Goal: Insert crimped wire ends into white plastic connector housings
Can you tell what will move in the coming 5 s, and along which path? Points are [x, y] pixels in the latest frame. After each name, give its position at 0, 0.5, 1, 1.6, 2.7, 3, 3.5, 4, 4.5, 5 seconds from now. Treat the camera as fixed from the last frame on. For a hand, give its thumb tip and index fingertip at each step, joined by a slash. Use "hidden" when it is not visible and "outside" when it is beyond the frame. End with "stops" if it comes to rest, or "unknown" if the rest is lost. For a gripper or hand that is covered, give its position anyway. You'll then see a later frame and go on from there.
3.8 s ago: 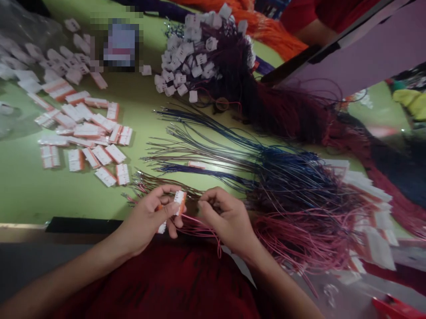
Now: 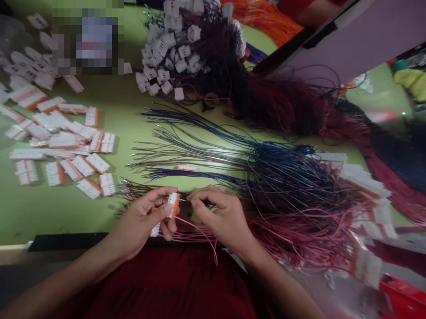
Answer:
white and orange connector housing: [173, 205] [175, 207] [176, 212] [174, 214] [169, 207] [169, 200] [169, 199] [171, 202] [171, 201] [188, 182]
white and orange connector housing: [155, 229] [158, 232] [157, 239] [155, 241] [150, 233] [154, 226] [152, 224] [154, 226] [155, 227] [170, 206]
pink crimped wire: [210, 242] [214, 246] [214, 251] [214, 255] [209, 245] [209, 242] [210, 239] [209, 243] [209, 246] [223, 225]
brown crimped wire: hidden hidden hidden hidden [201, 213] hidden hidden hidden hidden [217, 200]
gray-brown crimped wire: hidden hidden hidden hidden [221, 162] [181, 199] [185, 197] [183, 201] [177, 197] hidden
left hand: [174, 204]/[175, 191] [178, 208]/[178, 195] [178, 213]/[179, 197] [176, 215]/[177, 200] [172, 207]/[173, 194] [175, 200]/[173, 186] [173, 199]/[172, 187] [173, 201]/[175, 189] [175, 201]/[173, 188] [191, 180]/[190, 171]
right hand: [197, 200]/[191, 209] [189, 200]/[187, 209] [190, 206]/[187, 212] [187, 207]/[184, 214] [222, 166]/[217, 167] [183, 205]/[177, 211] [192, 198]/[188, 205] [188, 198]/[187, 213] [180, 196]/[179, 208] [225, 147]/[221, 150]

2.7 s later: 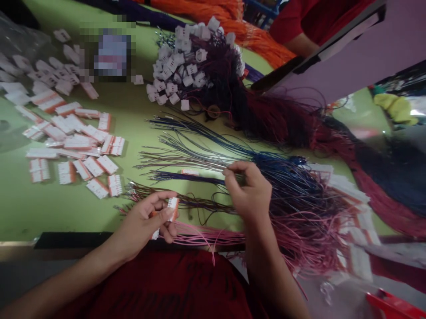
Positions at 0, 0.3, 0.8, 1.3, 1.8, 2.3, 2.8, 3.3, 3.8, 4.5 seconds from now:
white and orange connector housing: [173, 208] [174, 202] [174, 201] [175, 204] [175, 203] [193, 186] [183, 180] [181, 177] [184, 177] [185, 180]
white and orange connector housing: [155, 233] [159, 226] [158, 224] [159, 226] [160, 227] [175, 207] [168, 200] stops
pink crimped wire: [210, 245] [211, 242] [211, 239] [211, 243] [211, 246] [225, 225] [215, 215] [217, 222] [216, 222] [212, 221]
brown crimped wire: [203, 215] hidden hidden hidden hidden [219, 203] [211, 197] hidden hidden hidden
gray-brown crimped wire: [222, 168] [186, 201] [189, 200] [187, 203] [181, 200] hidden hidden hidden hidden hidden
gray crimped wire: hidden hidden hidden hidden hidden [221, 153] [219, 150] [190, 179] [196, 180] [192, 178]
left hand: [177, 208]/[176, 196] [180, 202]/[177, 189] [178, 200]/[176, 190] [178, 203]/[179, 192] [179, 203]/[177, 191] [196, 183]/[194, 175] [189, 176]/[187, 171] [186, 173]/[184, 166] [188, 174]/[186, 169] [189, 178]/[187, 170]
right hand: [224, 172]/[219, 172] [188, 207]/[182, 212] [195, 200]/[191, 207] [192, 201]/[191, 214] [184, 198]/[183, 210] [226, 154]/[222, 158] [225, 153]/[221, 156] [195, 181]/[188, 186] [201, 180]/[200, 189] [196, 179]/[198, 190]

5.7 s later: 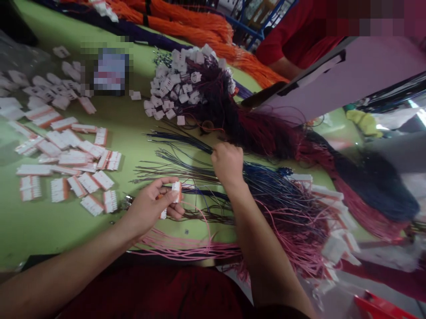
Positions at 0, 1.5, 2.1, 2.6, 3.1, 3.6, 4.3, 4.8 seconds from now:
white and orange connector housing: [176, 191] [181, 196] [181, 196] outside hidden hidden hidden hidden
white and orange connector housing: [163, 214] [165, 218] [166, 218] [177, 211] [147, 229] [131, 231] [163, 228] [169, 222]
pink crimped wire: [208, 230] [209, 245] [207, 245] hidden hidden hidden hidden hidden
dark blue crimped wire: [212, 150] [192, 200] [187, 197] hidden hidden hidden hidden hidden
pink crimped wire: hidden hidden hidden hidden hidden [221, 248] [189, 235] [204, 217]
left hand: [181, 191]/[177, 182] [187, 197]/[183, 186] [187, 196]/[183, 185] [191, 214]/[189, 194] [157, 210]/[163, 206] [136, 231]/[133, 227] [169, 232]/[167, 212] unknown
right hand: [217, 151]/[213, 151] [197, 202]/[193, 210] [192, 199]/[188, 204] [371, 239]/[389, 229] [325, 238]/[320, 245] [226, 252]/[219, 253] [196, 237]/[192, 242] [209, 220]/[205, 223]

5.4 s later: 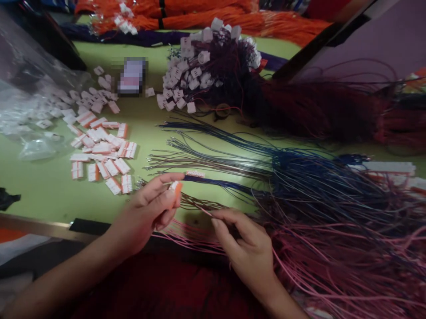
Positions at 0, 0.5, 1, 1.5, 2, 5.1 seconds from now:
white and orange connector housing: [175, 193] [175, 204] [176, 207] [177, 209] [178, 212] [166, 214]
pink crimped wire: [209, 214] [193, 219] [189, 223] [184, 225] [180, 230] [174, 251]
left hand: [174, 197]/[181, 183] [175, 205]/[177, 192] [178, 209]/[178, 193] [181, 210]/[180, 200] [182, 215]/[180, 207] [168, 220]/[179, 205]
right hand: [217, 220]/[209, 216] [200, 221]/[193, 224] [196, 225]/[192, 234] [188, 227]/[184, 237] [181, 234]/[175, 243] unknown

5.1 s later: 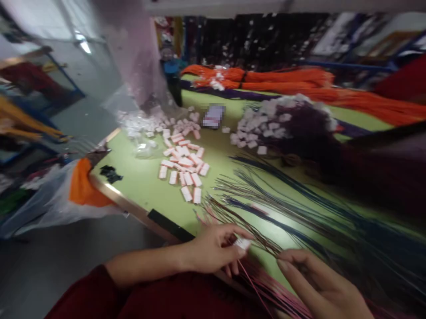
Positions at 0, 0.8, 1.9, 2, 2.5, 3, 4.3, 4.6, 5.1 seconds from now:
white and orange connector housing: [242, 244] [248, 238] [250, 242] [250, 242] [252, 248] [255, 251] [264, 237] [258, 243] [248, 240]
pink crimped wire: [253, 285] [256, 269] [276, 293] [277, 293] [277, 295] [279, 297] [289, 280] [282, 292] [273, 289]
brown crimped wire: hidden [263, 287] [264, 249] [264, 249] [263, 246] [264, 249] [297, 256] [305, 279] [307, 281]
dark purple crimped wire: hidden hidden hidden hidden hidden hidden [299, 235] [307, 242] [320, 247]
left hand: [249, 250]/[254, 240] [252, 246]/[251, 244] [252, 240]/[251, 230] [252, 240]/[251, 231] [257, 247]/[253, 237] [260, 250]/[256, 241] [271, 234]/[262, 228] [268, 239]/[255, 224] [262, 235]/[244, 218]

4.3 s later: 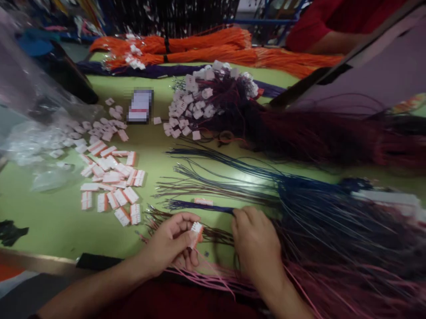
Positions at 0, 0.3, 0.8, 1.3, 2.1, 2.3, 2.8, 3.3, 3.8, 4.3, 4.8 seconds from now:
white and orange connector housing: [196, 233] [195, 240] [183, 243] [189, 222] [188, 225] [189, 226] [189, 229] [187, 229] [186, 221] [184, 217] [185, 216]
pink crimped wire: [217, 273] [215, 285] [205, 290] [204, 249] [210, 261] [211, 263] [209, 261] [215, 272] [211, 263] [203, 242] [202, 240]
brown crimped wire: [225, 241] [233, 260] [233, 264] hidden hidden hidden hidden hidden hidden hidden hidden
dark purple crimped wire: [232, 211] [235, 219] [242, 223] [204, 223] [201, 224] [202, 225] [198, 222] hidden hidden hidden hidden
gray-brown crimped wire: hidden hidden hidden hidden hidden hidden hidden hidden [228, 195] [194, 216] [202, 217]
left hand: [200, 230]/[198, 221] [199, 235]/[196, 216] [189, 238]/[184, 214] [192, 221]/[195, 210] [191, 222]/[194, 211] [191, 224]/[194, 213] [195, 228]/[196, 217] [191, 225]/[192, 205] [192, 218]/[186, 194] [187, 215]/[190, 204] [188, 213]/[190, 204]
right hand: [236, 217]/[231, 219] [240, 224]/[234, 224] [242, 229]/[238, 233] [211, 225]/[208, 230] [209, 226]/[204, 235] [209, 226]/[205, 234] [201, 223]/[197, 231] [223, 217]/[218, 219] [234, 199]/[230, 203] [195, 222]/[190, 228] [208, 220]/[201, 223]

